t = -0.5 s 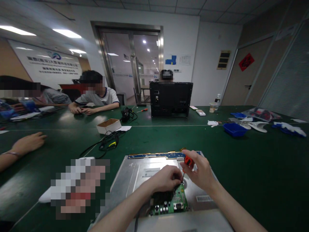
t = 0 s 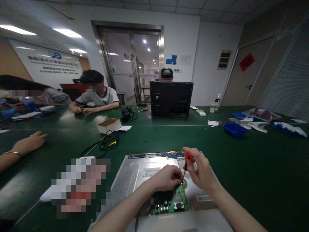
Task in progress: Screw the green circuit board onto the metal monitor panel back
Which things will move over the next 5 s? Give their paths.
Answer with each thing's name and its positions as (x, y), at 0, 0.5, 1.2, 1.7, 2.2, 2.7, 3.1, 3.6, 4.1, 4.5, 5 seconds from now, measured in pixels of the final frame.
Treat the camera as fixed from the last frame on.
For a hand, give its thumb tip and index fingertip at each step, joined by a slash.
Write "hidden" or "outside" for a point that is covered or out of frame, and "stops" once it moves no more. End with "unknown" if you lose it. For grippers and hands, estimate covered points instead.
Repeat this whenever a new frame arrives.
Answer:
right hand: (188, 159)/(183, 150) (186, 161)/(182, 152) (184, 162)/(183, 154) (187, 162)/(183, 152) (186, 162)/(183, 152) (183, 161)/(183, 154) (188, 161)/(182, 151) (184, 160)/(183, 153) (183, 162)/(183, 154) (188, 160)/(182, 151) (182, 162)/(183, 156)

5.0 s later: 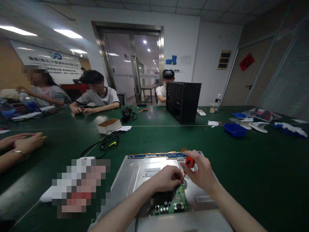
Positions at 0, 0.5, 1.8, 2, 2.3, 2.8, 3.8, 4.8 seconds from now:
right hand: (183, 162)/(183, 156) (189, 160)/(182, 151) (187, 161)/(182, 152) (188, 161)/(183, 152) (183, 161)/(183, 154) (188, 161)/(184, 152) (184, 161)/(184, 154) (182, 159)/(187, 167)

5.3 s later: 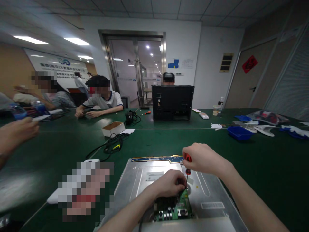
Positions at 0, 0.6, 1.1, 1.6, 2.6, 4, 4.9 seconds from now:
right hand: (185, 160)/(186, 162) (184, 164)/(188, 166) (185, 169)/(185, 162) (188, 166)/(185, 162) (187, 166)/(183, 161) (183, 169)/(183, 161) (181, 168)/(186, 161)

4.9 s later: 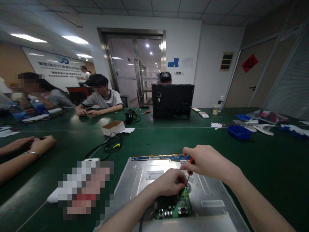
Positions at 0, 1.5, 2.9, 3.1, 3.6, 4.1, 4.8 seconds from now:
right hand: (182, 167)/(186, 160) (189, 168)/(183, 159) (184, 166)/(184, 160) (180, 162)/(186, 162) (190, 170)/(183, 160) (185, 164)/(181, 160) (180, 161)/(187, 160)

